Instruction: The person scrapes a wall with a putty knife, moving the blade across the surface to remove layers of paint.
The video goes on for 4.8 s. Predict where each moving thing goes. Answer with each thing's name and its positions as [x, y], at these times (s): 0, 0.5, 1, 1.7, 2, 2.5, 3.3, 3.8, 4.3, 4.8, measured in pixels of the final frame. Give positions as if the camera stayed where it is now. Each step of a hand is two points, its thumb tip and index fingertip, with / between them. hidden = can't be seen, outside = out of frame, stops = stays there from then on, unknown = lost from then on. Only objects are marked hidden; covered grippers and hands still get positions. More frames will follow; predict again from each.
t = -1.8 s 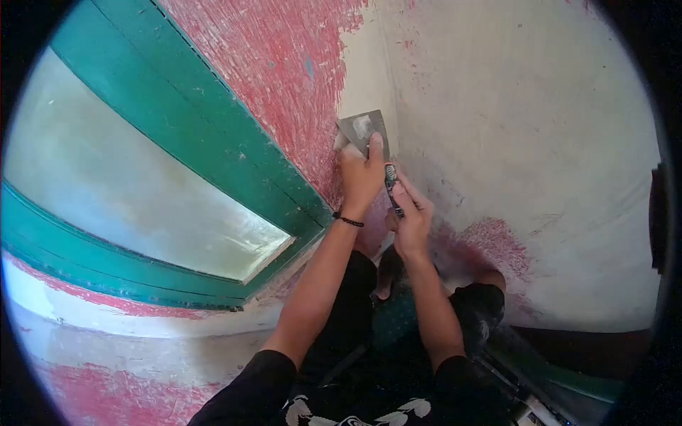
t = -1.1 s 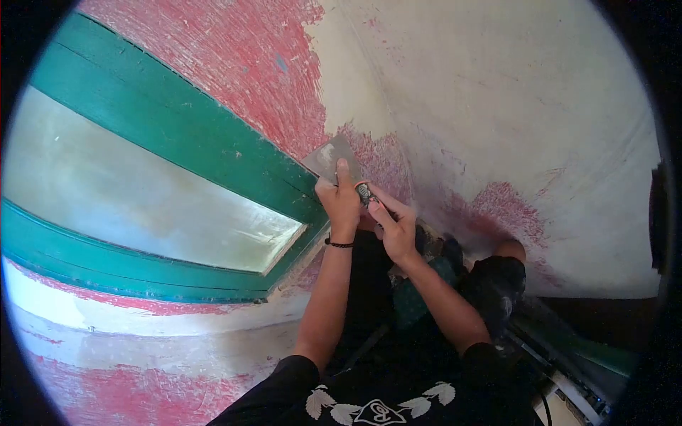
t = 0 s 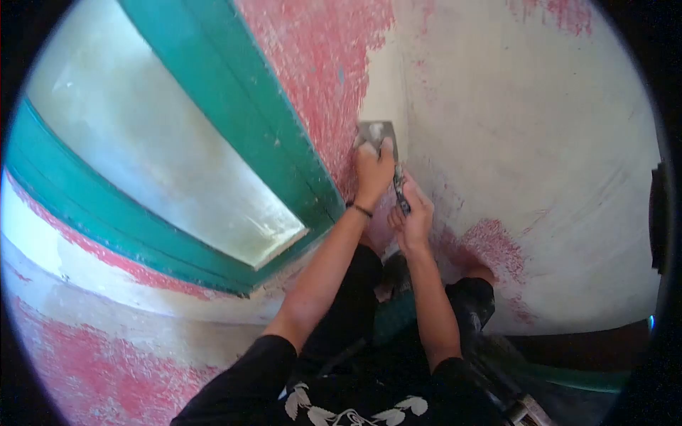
metal putty knife with black and orange handle: [386, 153] [363, 184] [389, 148] [367, 167] [378, 157] [363, 176] [362, 179] [365, 174] [380, 168] [360, 179]
left hand: [387, 138]/[386, 143] [362, 171]/[362, 182] [391, 132]/[388, 131] [370, 154]/[369, 166] [379, 146]/[379, 156] [363, 164]/[364, 179] [363, 166]/[362, 182] [365, 161]/[368, 175] [380, 155]/[381, 163] [360, 167]/[364, 183]
right hand: [408, 184]/[401, 171] [379, 217]/[375, 202] [405, 181]/[400, 170] [386, 202]/[380, 190] [396, 190]/[394, 176] [381, 211]/[377, 197] [378, 213]/[375, 200] [385, 208]/[381, 196] [395, 201]/[393, 189] [380, 212]/[377, 199]

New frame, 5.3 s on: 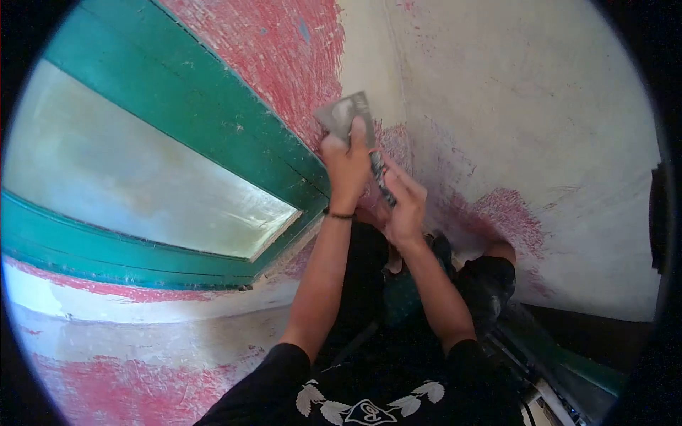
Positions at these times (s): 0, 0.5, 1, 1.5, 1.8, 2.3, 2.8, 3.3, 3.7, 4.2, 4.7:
metal putty knife with black and orange handle: [361, 134] [350, 154] [352, 151] [375, 113] [350, 147] [351, 137] [345, 154] [366, 128] [367, 134] [348, 152] [385, 116]
left hand: [361, 118]/[364, 131] [349, 141]/[353, 152] [347, 138]/[352, 152] [373, 93]/[374, 95] [351, 131]/[353, 143] [354, 120]/[355, 134] [347, 137]/[347, 153] [368, 111]/[367, 130] [363, 121]/[370, 136] [349, 135]/[352, 155] [384, 100]/[387, 112]
right hand: [388, 170]/[382, 155] [379, 192]/[374, 175] [382, 190]/[374, 174] [407, 153]/[397, 138] [376, 187]/[370, 172] [378, 180]/[370, 163] [364, 198]/[358, 181] [391, 170]/[379, 154] [388, 174]/[392, 152] [368, 192]/[365, 174] [407, 155]/[404, 141]

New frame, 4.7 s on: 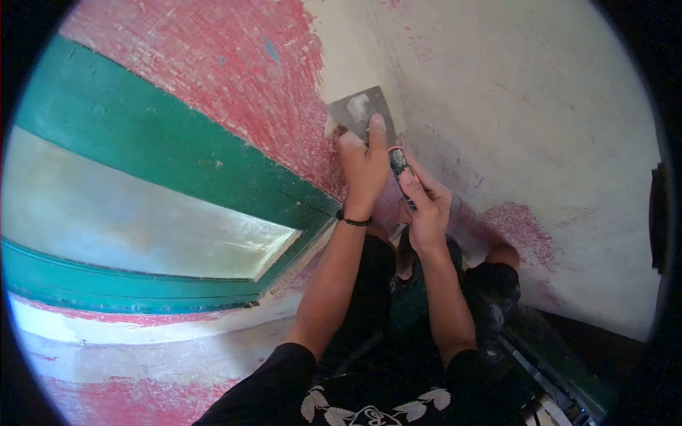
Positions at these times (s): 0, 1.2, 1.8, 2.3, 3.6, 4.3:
metal putty knife with black and orange handle: [378, 133] [355, 169] [377, 118] [356, 177] [355, 175] [359, 163]
left hand: [376, 115]/[381, 127] [350, 151]/[358, 160] [378, 98]/[378, 108] [349, 162]/[358, 169] [351, 157]/[358, 165] [359, 147]/[363, 153]
right hand: [404, 177]/[402, 160] [380, 208]/[381, 187] [404, 162]/[399, 146] [385, 213]/[383, 192] [381, 211]/[379, 193] [387, 202]/[386, 183]

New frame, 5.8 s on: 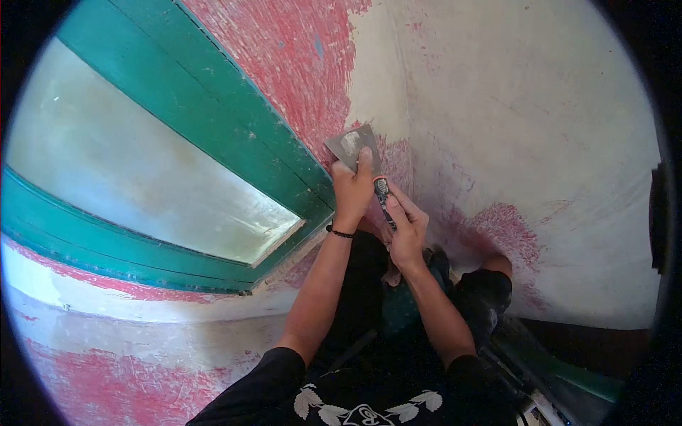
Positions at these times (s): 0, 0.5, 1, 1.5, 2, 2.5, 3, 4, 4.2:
metal putty knife with black and orange handle: [367, 165] [379, 145] [370, 160] [373, 155] [399, 124] [375, 160] [375, 145] [375, 153] [381, 145]
left hand: [367, 148]/[369, 159] [381, 132]/[382, 142] [369, 144]/[372, 157] [374, 139]/[377, 149] [400, 108]/[392, 125] [375, 146]/[378, 156] [376, 132]/[378, 142] [376, 137]/[378, 146] [383, 127]/[384, 138]
right hand: [390, 198]/[386, 182] [402, 181]/[398, 167] [392, 194]/[387, 179] [396, 190]/[391, 176] [421, 157]/[409, 147] [395, 192]/[396, 177] [396, 182]/[395, 170] [399, 185]/[395, 174] [401, 180]/[399, 170]

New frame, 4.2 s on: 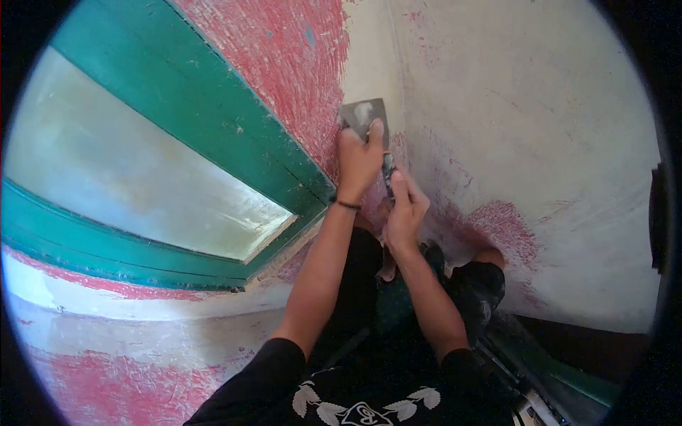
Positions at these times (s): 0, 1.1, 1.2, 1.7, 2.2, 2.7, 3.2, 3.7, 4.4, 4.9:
metal putty knife with black and orange handle: [375, 138] [363, 139] [358, 152] [352, 141] [349, 164] [359, 143] [349, 161] [362, 137] [343, 159] [339, 166]
left hand: [377, 120]/[379, 132] [360, 124]/[365, 134] [354, 139]/[359, 148] [348, 126]/[354, 136] [343, 147]/[348, 149] [356, 125]/[361, 140] [345, 143]/[351, 153] [361, 118]/[363, 134] [341, 138]/[344, 151] [332, 145]/[342, 160]
right hand: [397, 175]/[394, 165] [378, 180]/[387, 154] [374, 190]/[382, 164] [368, 185]/[376, 157] [368, 202]/[374, 174] [376, 186]/[384, 159] [367, 202]/[373, 175] [377, 180]/[384, 156] [363, 198]/[372, 168] [358, 207]/[367, 178]

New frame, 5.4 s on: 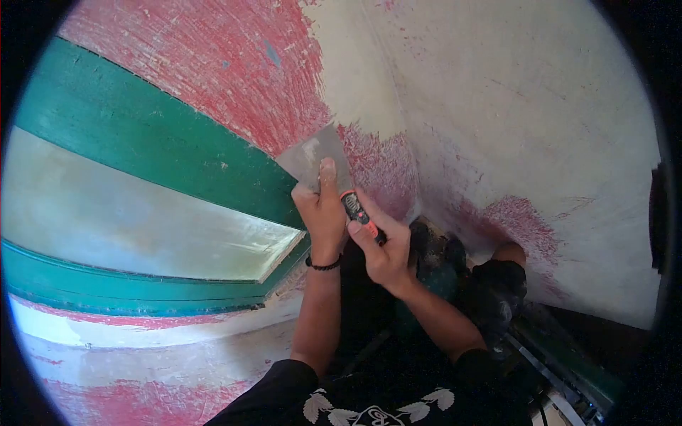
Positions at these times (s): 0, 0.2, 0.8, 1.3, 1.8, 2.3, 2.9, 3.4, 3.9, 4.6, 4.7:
metal putty knife with black and orange handle: [334, 180] [336, 173] [337, 172] [340, 165] [334, 184] [335, 185] [337, 178] [338, 182] [338, 184] [348, 161] [351, 156]
left hand: [327, 158]/[338, 174] [331, 156]/[339, 172] [330, 155]/[340, 170] [335, 149]/[342, 158] [327, 164]/[335, 170] [328, 168]/[337, 168] [330, 161]/[341, 172] [333, 163]/[341, 170] [334, 167]/[343, 172] [344, 142]/[353, 157] [344, 141]/[353, 156]
right hand: [356, 224]/[362, 192] [359, 218]/[365, 186] [364, 216]/[367, 185] [369, 211]/[370, 182] [362, 224]/[364, 193] [361, 226]/[363, 195] [363, 223]/[367, 193] [366, 222]/[366, 195] [365, 226]/[365, 200] [373, 207]/[372, 185] [375, 205]/[374, 182]

